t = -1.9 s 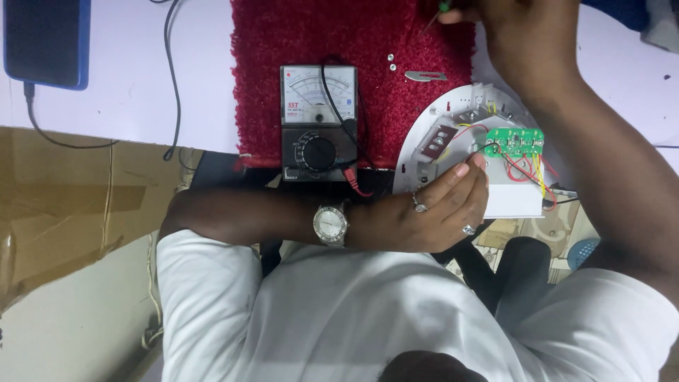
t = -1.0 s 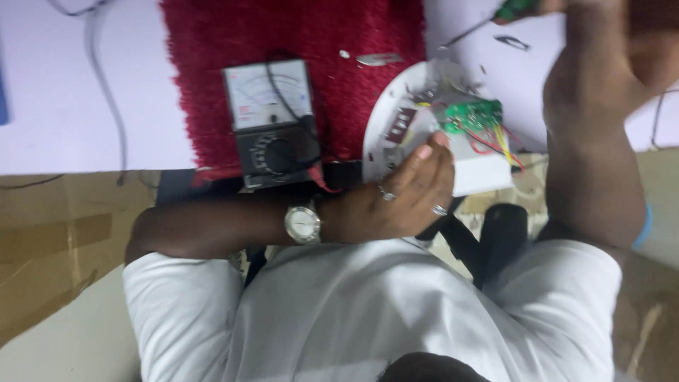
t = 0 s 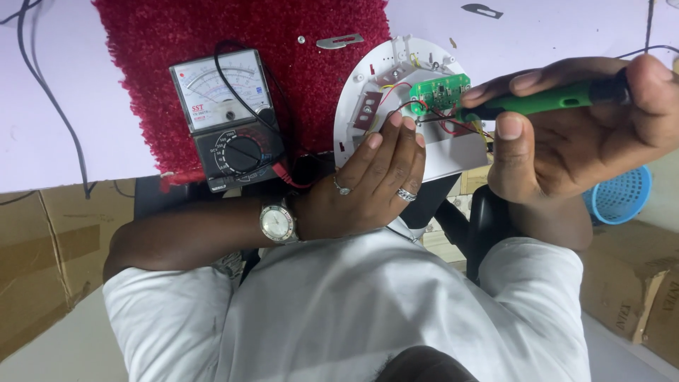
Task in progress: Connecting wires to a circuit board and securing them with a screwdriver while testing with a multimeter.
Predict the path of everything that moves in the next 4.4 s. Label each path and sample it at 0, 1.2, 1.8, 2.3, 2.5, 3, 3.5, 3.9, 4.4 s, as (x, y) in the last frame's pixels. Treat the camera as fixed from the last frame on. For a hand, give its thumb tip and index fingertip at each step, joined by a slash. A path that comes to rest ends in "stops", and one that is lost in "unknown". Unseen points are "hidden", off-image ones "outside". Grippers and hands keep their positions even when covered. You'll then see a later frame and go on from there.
green-handled screwdriver: (525, 104) (501, 123) (512, 97) (508, 60) (508, 62) (496, 116) (491, 130) (496, 118) (499, 113)
right hand: (518, 107)/(647, 70) (456, 125)/(594, 103) (485, 99)/(624, 53) (516, 56)/(565, 17) (514, 55)/(558, 16) (475, 124)/(587, 74) (496, 147)/(482, 124) (438, 114)/(560, 81) (451, 143)/(500, 74)

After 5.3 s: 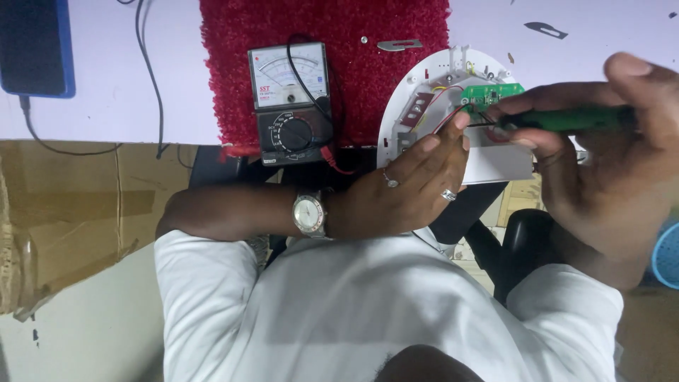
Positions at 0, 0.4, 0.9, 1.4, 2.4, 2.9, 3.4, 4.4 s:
green-handled screwdriver: (555, 120) (586, 90) (635, 115) outside (668, 182) (665, 173) (678, 167) outside
small silver screw: (364, 39) hidden hidden hidden (539, 99) (549, 91) (563, 80) (570, 87)
left hand: (466, 175)/(463, 136) (393, 62)/(383, 67) (370, 33)/(370, 49) (516, 112)/(506, 111) (530, 85)/(511, 87) (542, 74)/(516, 82) (551, 70)/(528, 78) (545, 63)/(519, 71)
right hand: (527, 123)/(619, 63) (562, 90)/(542, 78) (628, 104)/(605, 95) (657, 180)/(664, 131) (628, 159)/(643, 121) (620, 148)/(635, 104) (647, 145)/(657, 106) (658, 137)/outside

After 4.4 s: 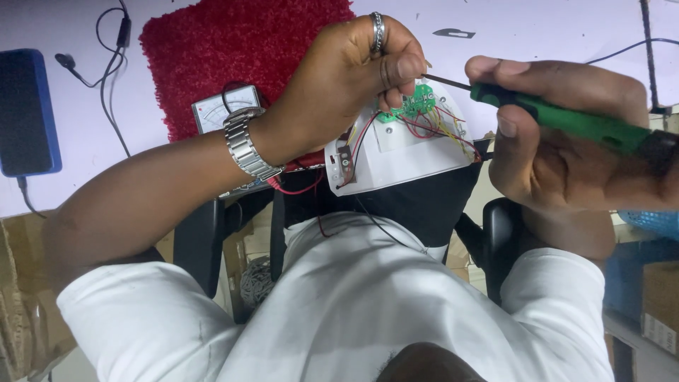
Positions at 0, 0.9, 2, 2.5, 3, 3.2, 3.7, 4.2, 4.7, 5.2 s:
green-handled screwdriver: (546, 114) (522, 84) (502, 84) (481, 99) (474, 97) (474, 99) (481, 107) (478, 106) (467, 110) (470, 96)
small silver screw: (423, 74) (431, 117) (430, 125) (429, 126) (429, 130) (429, 129) (432, 130) hidden hidden hidden
left hand: (421, 59)/(413, 70) (439, 126)/(434, 79) (416, 129)/(402, 139) (414, 133)/(416, 119) (419, 137)/(414, 123) (419, 139)/(407, 135) (425, 141)/(416, 133) (406, 163)/(415, 147) (395, 158)/(431, 116) (391, 172)/(417, 141)
right hand: (512, 99)/(593, 79) (548, 64)/(522, 64) (473, 77)/(519, 72) (445, 92)/(468, 76) (443, 103)/(460, 96) (429, 113)/(466, 90) (441, 118)/(485, 82) (435, 122)/(474, 91) (461, 124)/(466, 87) (450, 123)/(471, 74)

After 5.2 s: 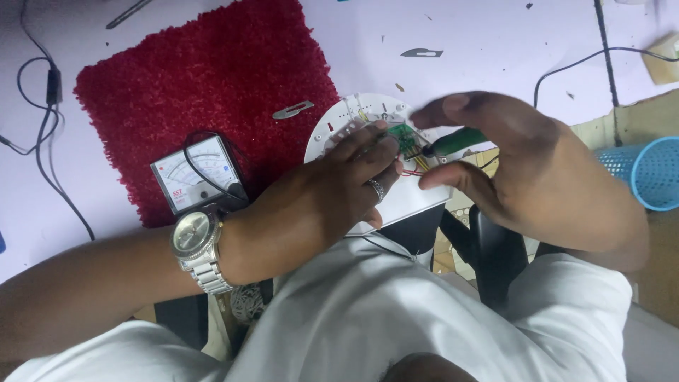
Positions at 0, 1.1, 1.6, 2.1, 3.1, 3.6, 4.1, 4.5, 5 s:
green-handled screwdriver: (448, 143) (474, 154) hidden hidden hidden hidden hidden hidden hidden
black power cable with plug: (466, 179) (466, 179) (466, 179) (483, 212) (559, 360) (522, 330) (532, 369) (522, 347) (511, 373)
left hand: (373, 213)/(395, 180) (375, 200)/(400, 169) (371, 208)/(384, 172) (395, 242)/(421, 221) (459, 205)/(458, 174) (460, 198)/(468, 180) (458, 207)/(468, 183) (454, 210)/(468, 185) (451, 304)/(454, 253)
right hand: (430, 171)/(446, 121) (452, 158)/(497, 118) unknown

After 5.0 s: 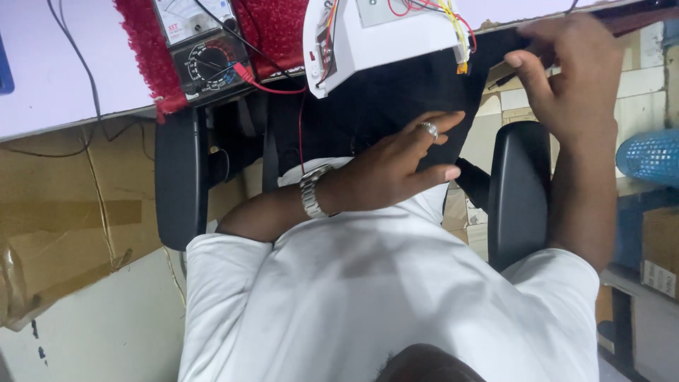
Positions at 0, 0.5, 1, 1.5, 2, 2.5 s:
white plastic housing with green circuit board and wires: (380, 23) (380, 23) (380, 23) (380, 23) (380, 23) outside
black power cable with plug: (505, 79) (515, 76) (529, 73) (529, 73) (529, 73) hidden
left hand: (451, 172)/(460, 121) (424, 219)/(441, 171) (408, 191)/(423, 142) (367, 180)/(369, 165) (379, 174)/(386, 164) (306, 48)/(167, 5)
right hand: (501, 67)/(524, 29) (457, 92)/(486, 46) (460, 121)/(505, 90) (402, 150)/(432, 123) (440, 79)/outside outside

